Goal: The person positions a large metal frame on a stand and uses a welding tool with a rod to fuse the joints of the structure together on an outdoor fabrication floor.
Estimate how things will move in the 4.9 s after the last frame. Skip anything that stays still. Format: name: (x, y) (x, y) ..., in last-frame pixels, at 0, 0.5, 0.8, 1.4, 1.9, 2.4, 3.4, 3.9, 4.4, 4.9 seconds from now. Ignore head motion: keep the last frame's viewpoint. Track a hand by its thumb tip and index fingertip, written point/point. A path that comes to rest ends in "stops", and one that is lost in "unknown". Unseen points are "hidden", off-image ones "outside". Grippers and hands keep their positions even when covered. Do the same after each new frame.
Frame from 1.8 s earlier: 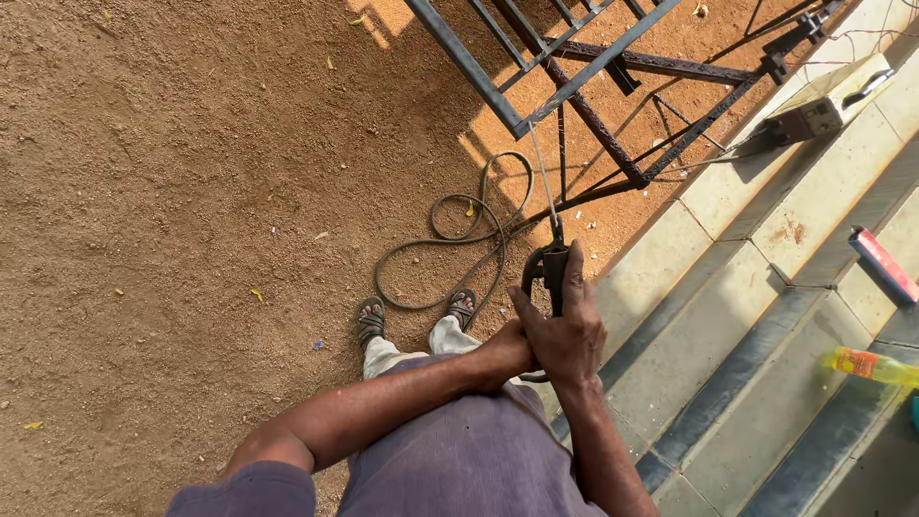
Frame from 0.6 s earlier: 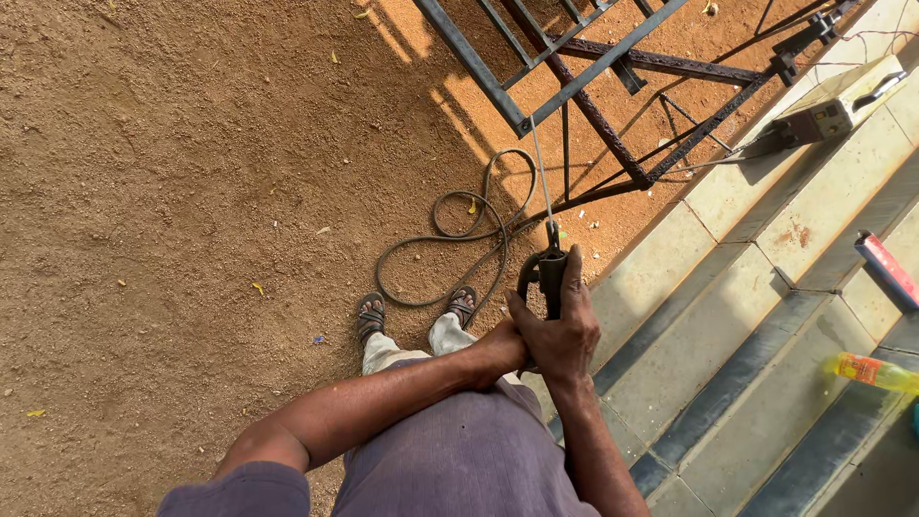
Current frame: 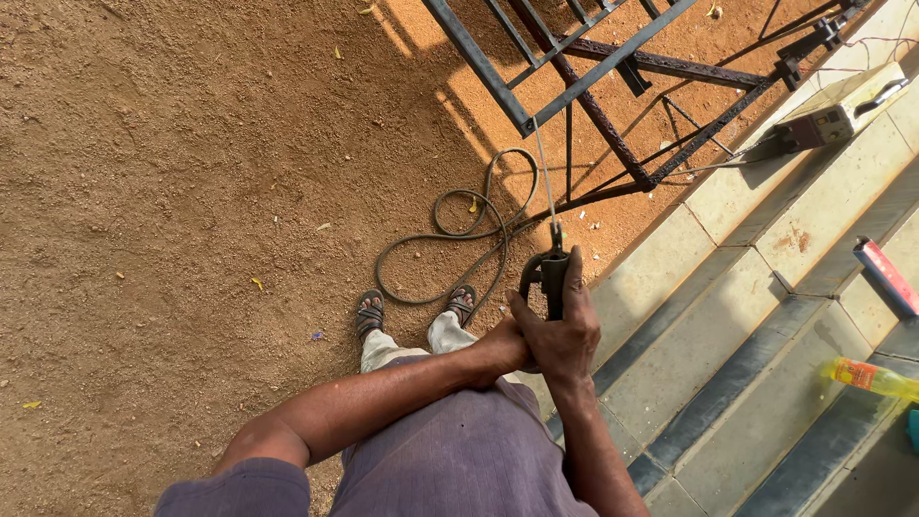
black welding electrode holder with rod: (553, 281) (593, 284) (556, 285) (553, 282) (555, 284) (563, 291) (596, 288) (571, 290) stops
right hand: (512, 295)/(582, 247) (548, 289)/(624, 254) (515, 295)/(586, 253) (512, 295)/(580, 251) (518, 294)/(590, 253) (519, 297)/(593, 260) (553, 288)/(621, 260) (528, 292)/(603, 259) stops

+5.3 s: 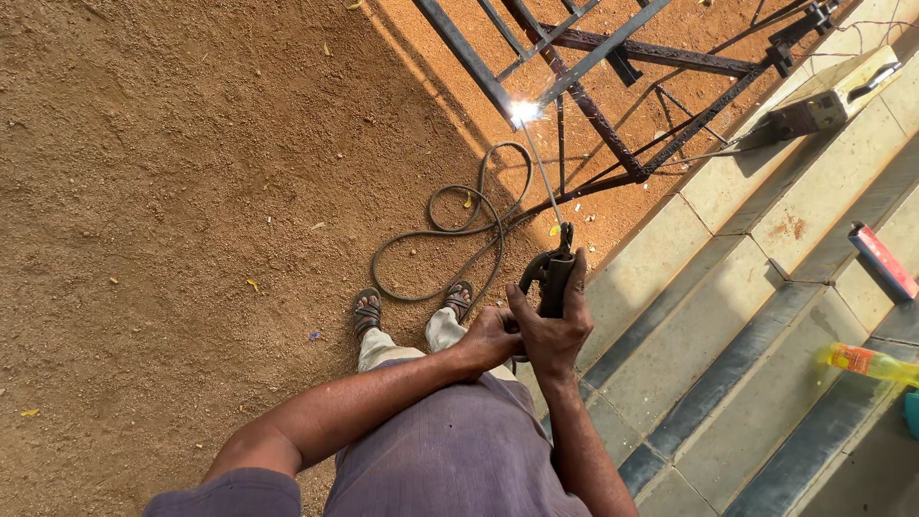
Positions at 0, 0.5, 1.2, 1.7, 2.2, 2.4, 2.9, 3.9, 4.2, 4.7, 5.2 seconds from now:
black welding electrode holder with rod: (554, 281) (555, 283) (555, 282) (555, 281) (555, 280) (556, 280) (561, 281) (507, 291) (497, 290) stops
left hand: (540, 340)/(538, 339) (538, 342)/(537, 340) (539, 340)/(538, 339) (540, 341)/(541, 336) (540, 342)/(539, 338) (541, 341)/(540, 339) (544, 334)/(541, 337) (493, 311)/(498, 308) (481, 298)/(491, 306) stops
right hand: (513, 288)/(585, 251) (514, 289)/(584, 251) (512, 289)/(583, 249) (511, 289)/(583, 249) (512, 289)/(582, 248) (512, 288)/(582, 249) (521, 292)/(589, 252) (505, 316)/(522, 276) (496, 316)/(508, 276) stops

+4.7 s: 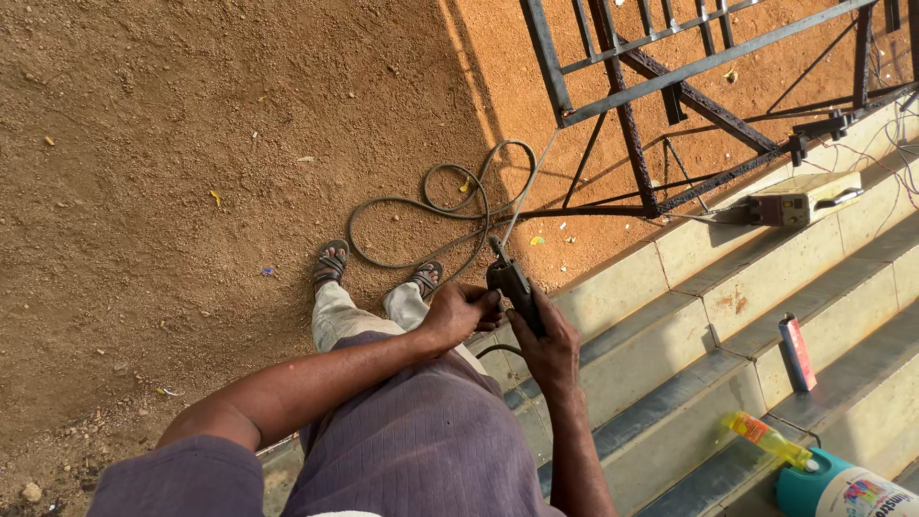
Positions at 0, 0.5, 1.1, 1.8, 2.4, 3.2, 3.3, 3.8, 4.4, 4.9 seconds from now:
black welding electrode holder with rod: (515, 290) (517, 291) (516, 288) (516, 288) (515, 291) (560, 292) (572, 300) (633, 327) (626, 340) (618, 333)
left hand: (497, 293)/(501, 303) (499, 293)/(503, 304) (499, 292)/(503, 305) (501, 293)/(503, 307) (498, 294)/(501, 308) (525, 300)/(522, 302) (536, 301)/(533, 299) (606, 325)/(607, 314) (616, 340)/(603, 334) (608, 333)/(593, 326)
right hand: (510, 314)/(533, 279) (511, 315)/(533, 279) (511, 314)/(533, 278) (512, 315)/(534, 279) (510, 316)/(533, 281) (545, 315)/(561, 298) (554, 316)/(562, 303) (612, 338)/(644, 326) (605, 349)/(633, 340) (599, 343)/(626, 334)

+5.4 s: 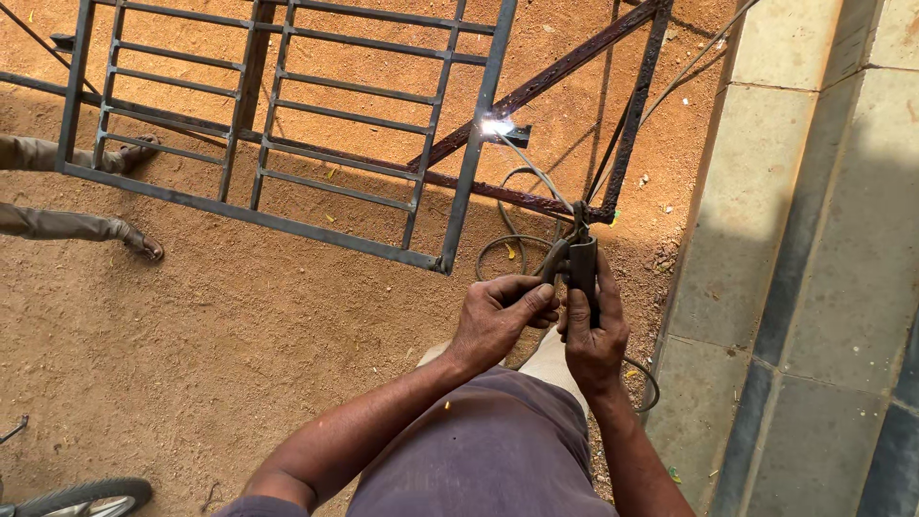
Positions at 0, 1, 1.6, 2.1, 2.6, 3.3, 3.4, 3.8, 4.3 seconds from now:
black welding electrode holder with rod: (582, 267) (578, 267) (576, 269) (579, 285) (577, 280) (585, 275) (588, 271) (598, 261) (603, 257)
left hand: (545, 291)/(552, 286) (545, 289)/(550, 285) (542, 289)/(547, 283) (543, 312)/(548, 305) (543, 306)/(547, 299) (554, 300)/(559, 293) (557, 297)/(561, 289) (573, 288)/(571, 277) (585, 282)/(578, 269)
right hand: (573, 294)/(601, 253) (573, 292)/(599, 254) (570, 293)/(595, 256) (570, 310)/(595, 271) (570, 304)/(594, 265) (580, 299)/(603, 261) (582, 296)/(604, 258) (592, 282)/(610, 246) (596, 279)/(614, 242)

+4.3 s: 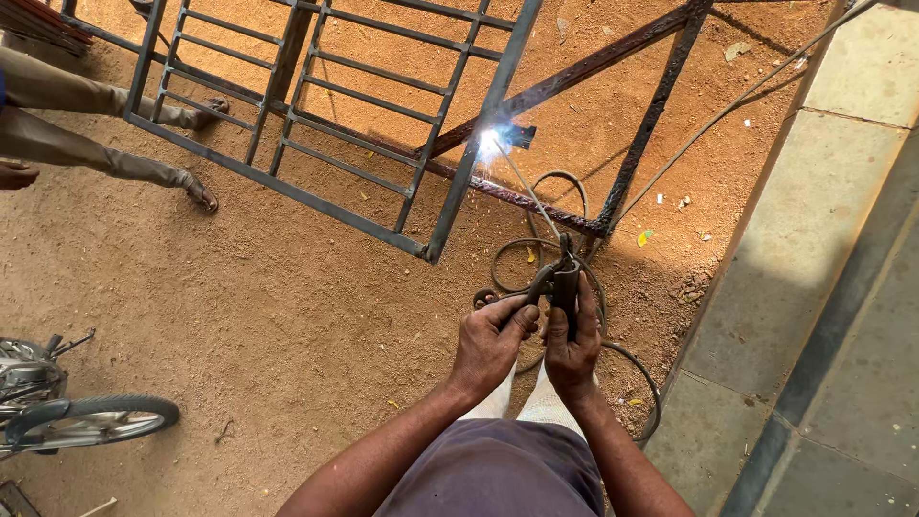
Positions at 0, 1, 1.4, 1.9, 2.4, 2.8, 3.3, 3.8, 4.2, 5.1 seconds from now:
black welding electrode holder with rod: (564, 290) (574, 286) (569, 274) (574, 258) (601, 216) (606, 181) (595, 165) (583, 180) (519, 176) (511, 153)
left hand: (533, 312)/(535, 297) (539, 311)/(541, 296) (536, 301)/(539, 291) (544, 286)/(548, 277) (572, 245)/(576, 236) (580, 213)/(585, 205) (571, 199)/(576, 190) (552, 217)/(558, 206) (483, 212)/(495, 198) (478, 176)/(492, 170)
right hand: (557, 310)/(582, 276) (565, 308)/(592, 273) (564, 301)/(589, 263) (572, 286)/(592, 245) (604, 240)/(613, 197) (614, 201)/(614, 159) (603, 183)/(601, 144) (583, 206)/(600, 156) (523, 209)/(545, 156) (507, 181)/(529, 139)

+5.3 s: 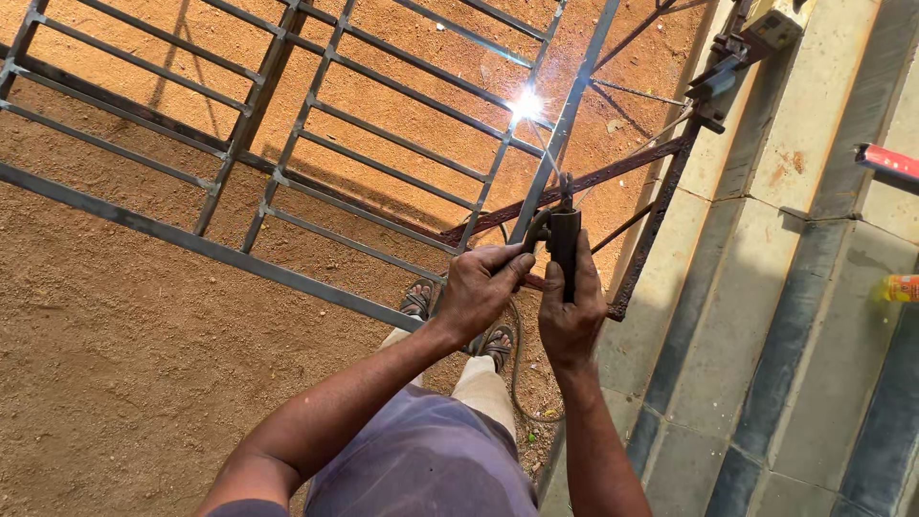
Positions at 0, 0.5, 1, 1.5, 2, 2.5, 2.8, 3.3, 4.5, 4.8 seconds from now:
black welding electrode holder with rod: (563, 241) (560, 238) (561, 239) (561, 241) (566, 252) (562, 258) stops
left hand: (529, 259)/(529, 248) (525, 260)/(526, 250) (526, 259)/(528, 251) (526, 260)/(527, 251) (530, 276)/(536, 268) (527, 280)/(530, 270) stops
right hand: (555, 264)/(586, 232) (550, 263)/(580, 231) (552, 264)/(583, 232) (552, 265)/(583, 233) (557, 279)/(587, 248) (552, 284)/(582, 252) stops

